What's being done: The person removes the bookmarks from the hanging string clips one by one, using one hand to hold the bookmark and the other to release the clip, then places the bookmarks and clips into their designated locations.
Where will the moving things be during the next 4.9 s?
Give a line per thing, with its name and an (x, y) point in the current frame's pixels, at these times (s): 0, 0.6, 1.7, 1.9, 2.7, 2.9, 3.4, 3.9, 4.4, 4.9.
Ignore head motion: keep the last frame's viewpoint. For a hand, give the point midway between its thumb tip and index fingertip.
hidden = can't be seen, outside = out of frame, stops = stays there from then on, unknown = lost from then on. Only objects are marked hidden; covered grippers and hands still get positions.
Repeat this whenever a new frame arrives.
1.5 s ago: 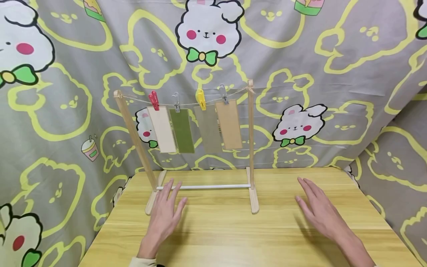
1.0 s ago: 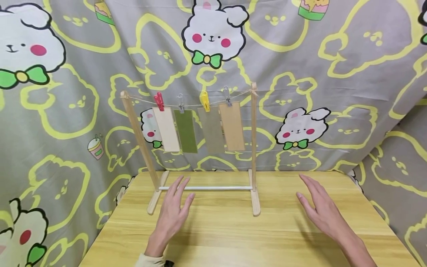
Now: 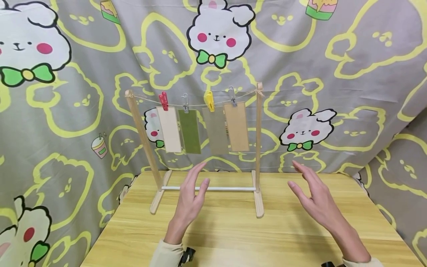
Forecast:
left hand: (207, 172) (212, 165) (218, 157) (219, 156) (221, 149) (223, 148) (225, 147) (231, 146) (234, 147) (233, 149)
right hand: (293, 174) (286, 167) (278, 159) (276, 157) (265, 144) (261, 141) (256, 132) (254, 128) (246, 119) (243, 107)

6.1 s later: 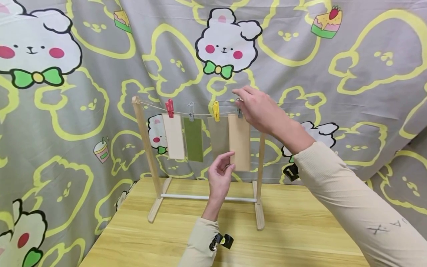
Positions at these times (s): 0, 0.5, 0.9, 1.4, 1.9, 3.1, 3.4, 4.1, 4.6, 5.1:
tan wooden bookmark: (240, 142) (239, 143) (239, 142) (239, 143) (240, 143) (236, 145) (235, 146) (237, 152) stops
gray clothespin: (240, 109) (240, 108) (239, 108) (239, 108) (240, 109) (240, 99) (240, 100) (251, 98) (263, 101) (271, 108)
left hand: (235, 161) (234, 160) (234, 160) (235, 160) (236, 160) (232, 163) (231, 164) (232, 170) (232, 172) (234, 174)
right hand: (234, 98) (237, 100) (237, 98) (237, 98) (239, 98) (239, 88) (240, 90) (253, 87) (268, 90) (277, 101)

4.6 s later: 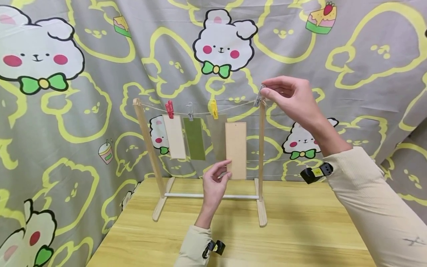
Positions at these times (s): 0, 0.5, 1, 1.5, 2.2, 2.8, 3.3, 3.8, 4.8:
tan wooden bookmark: (236, 151) (237, 152) (239, 157) (239, 159) (240, 167) (244, 174) (242, 176) (239, 178) (238, 183)
gray clothespin: (258, 99) (267, 105) (276, 113) (281, 121) (282, 138) (284, 149) (289, 160) (294, 170) (296, 181)
left hand: (232, 169) (233, 171) (235, 175) (235, 178) (236, 188) (240, 194) (238, 194) (235, 195) (235, 199)
right hand: (263, 88) (272, 98) (284, 106) (289, 116) (290, 132) (293, 144) (298, 157) (303, 168) (304, 178)

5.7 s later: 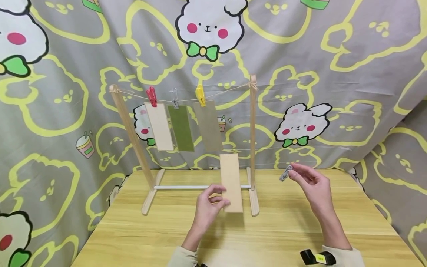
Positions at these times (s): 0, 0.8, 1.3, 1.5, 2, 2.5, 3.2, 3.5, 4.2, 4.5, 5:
tan wooden bookmark: (231, 182) (233, 187) (235, 192) (235, 196) (236, 201) (237, 202) (239, 207) (238, 209) (240, 213) (241, 215) (242, 216)
gray clothespin: (286, 174) (286, 176) (286, 179) (284, 181) (282, 184) (280, 186) (278, 192) (278, 194) (276, 199) (277, 201) (276, 202)
left hand: (228, 198) (229, 201) (231, 206) (232, 210) (233, 214) (233, 216) (236, 220) (234, 221) (236, 224) (237, 227) (238, 228)
right hand: (293, 171) (293, 173) (291, 175) (290, 176) (286, 179) (285, 181) (282, 185) (282, 187) (278, 192) (279, 195) (276, 198)

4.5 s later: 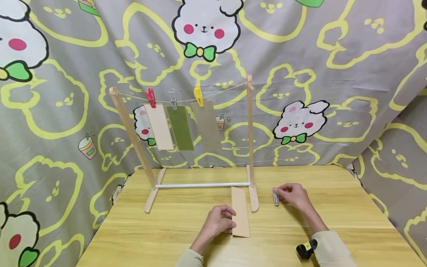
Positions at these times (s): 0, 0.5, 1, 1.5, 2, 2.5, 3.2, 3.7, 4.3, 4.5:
left hand: (236, 223) (238, 225) (238, 225) (235, 219) (229, 207) (223, 193) (215, 181) (208, 171) (203, 159) (202, 156)
right hand: (277, 192) (275, 194) (276, 195) (278, 195) (279, 190) (279, 184) (278, 175) (269, 168) (259, 159) (257, 157)

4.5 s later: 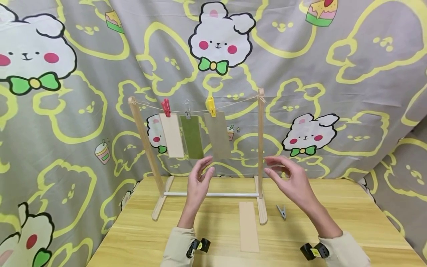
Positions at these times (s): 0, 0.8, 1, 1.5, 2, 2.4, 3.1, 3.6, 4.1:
left hand: (213, 164) (214, 157) (214, 156) (215, 154) (216, 157) (214, 159) (212, 159) stops
right hand: (267, 166) (258, 154) (255, 150) (249, 143) (243, 136) (239, 128) (226, 107) (217, 98) (211, 97)

